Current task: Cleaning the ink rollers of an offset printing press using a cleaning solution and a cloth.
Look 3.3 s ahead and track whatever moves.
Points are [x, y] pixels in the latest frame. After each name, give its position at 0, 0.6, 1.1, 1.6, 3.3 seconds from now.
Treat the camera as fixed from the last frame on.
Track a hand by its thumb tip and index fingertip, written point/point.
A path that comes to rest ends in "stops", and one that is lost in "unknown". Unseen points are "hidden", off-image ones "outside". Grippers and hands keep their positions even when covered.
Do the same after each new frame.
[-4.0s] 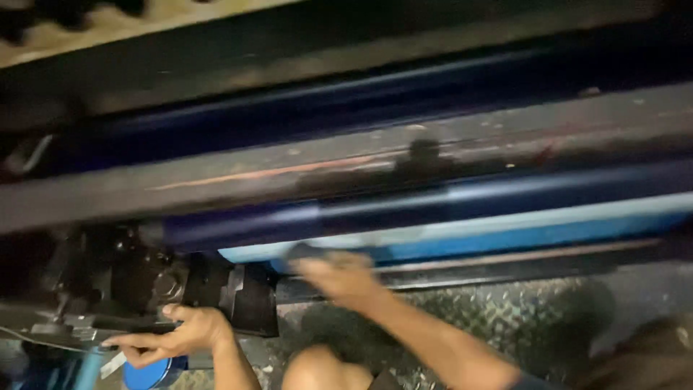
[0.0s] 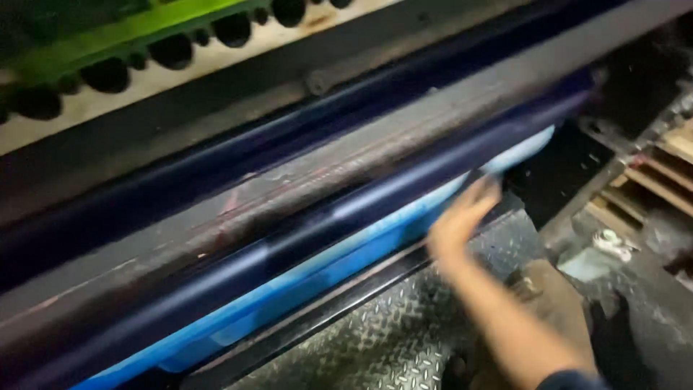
dark cleaning cloth: [479, 180] [397, 227] outside [181, 336] outside
right hand: [445, 204]/[465, 192] [385, 259]/[389, 240] outside [207, 357]/[184, 348] outside

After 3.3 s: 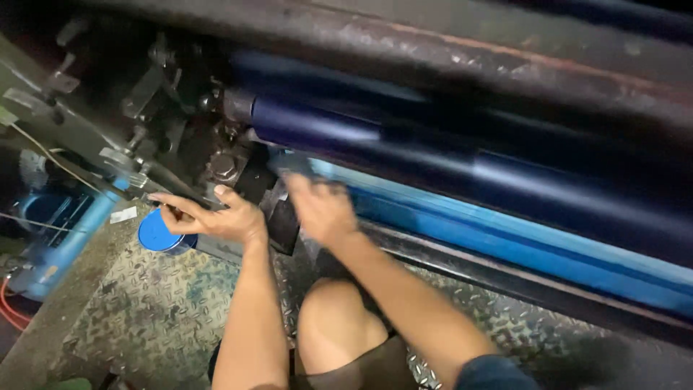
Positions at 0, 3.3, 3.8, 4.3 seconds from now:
dark cleaning cloth: [292, 166] [643, 285] [357, 191] [502, 238]
left hand: [216, 187]/[158, 195] [213, 194]/[148, 209] [205, 199]/[142, 213] [206, 199]/[145, 211]
right hand: [312, 204]/[299, 175] [624, 298]/[643, 298] [388, 226]/[361, 200] [491, 266]/[498, 240]

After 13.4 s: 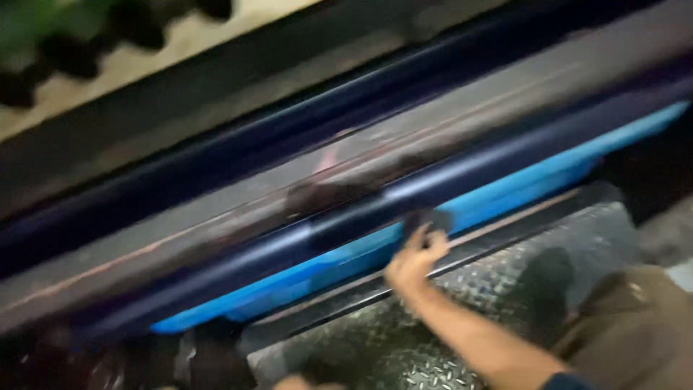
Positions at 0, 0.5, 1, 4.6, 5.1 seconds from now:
dark cleaning cloth: [424, 222] [245, 310] [303, 282] [618, 143] [587, 148]
right hand: [412, 242]/[430, 224] [260, 324]/[247, 318] [300, 308]/[304, 313] [568, 173]/[616, 155] [550, 182]/[561, 170]

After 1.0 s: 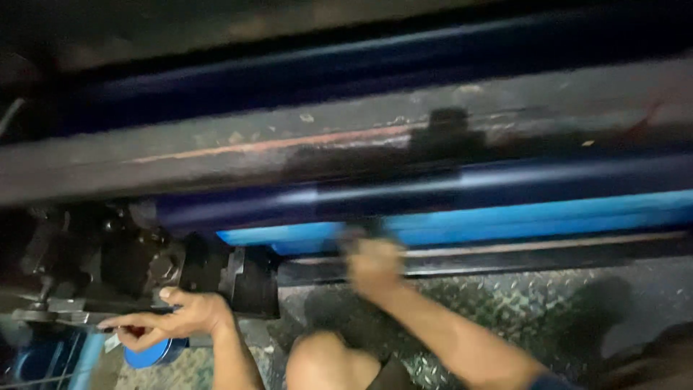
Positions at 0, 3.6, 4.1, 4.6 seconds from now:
dark cleaning cloth: [363, 232] outside outside [340, 235]
right hand: [352, 256]/[356, 262] [690, 209]/outside [660, 213]/[680, 203] [343, 260]/[340, 260]

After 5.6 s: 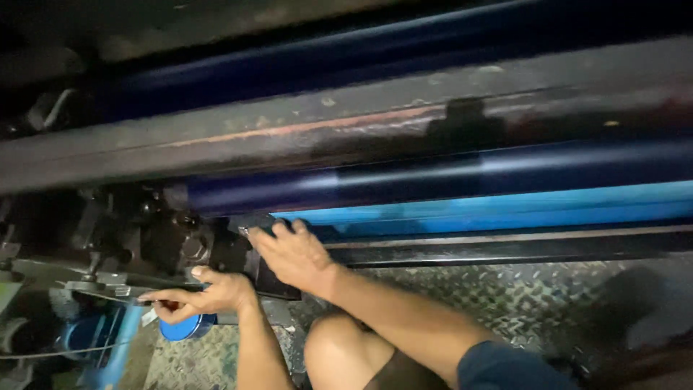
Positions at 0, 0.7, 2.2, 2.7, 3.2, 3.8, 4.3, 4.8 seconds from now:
dark cleaning cloth: [256, 223] [283, 224] outside outside outside [367, 212] [399, 206] [326, 217]
right hand: [272, 251]/[255, 230] [306, 256]/[294, 240] [691, 205]/outside outside [678, 208]/outside [367, 236]/[352, 222] [415, 235]/[397, 222] [342, 243]/[335, 234]

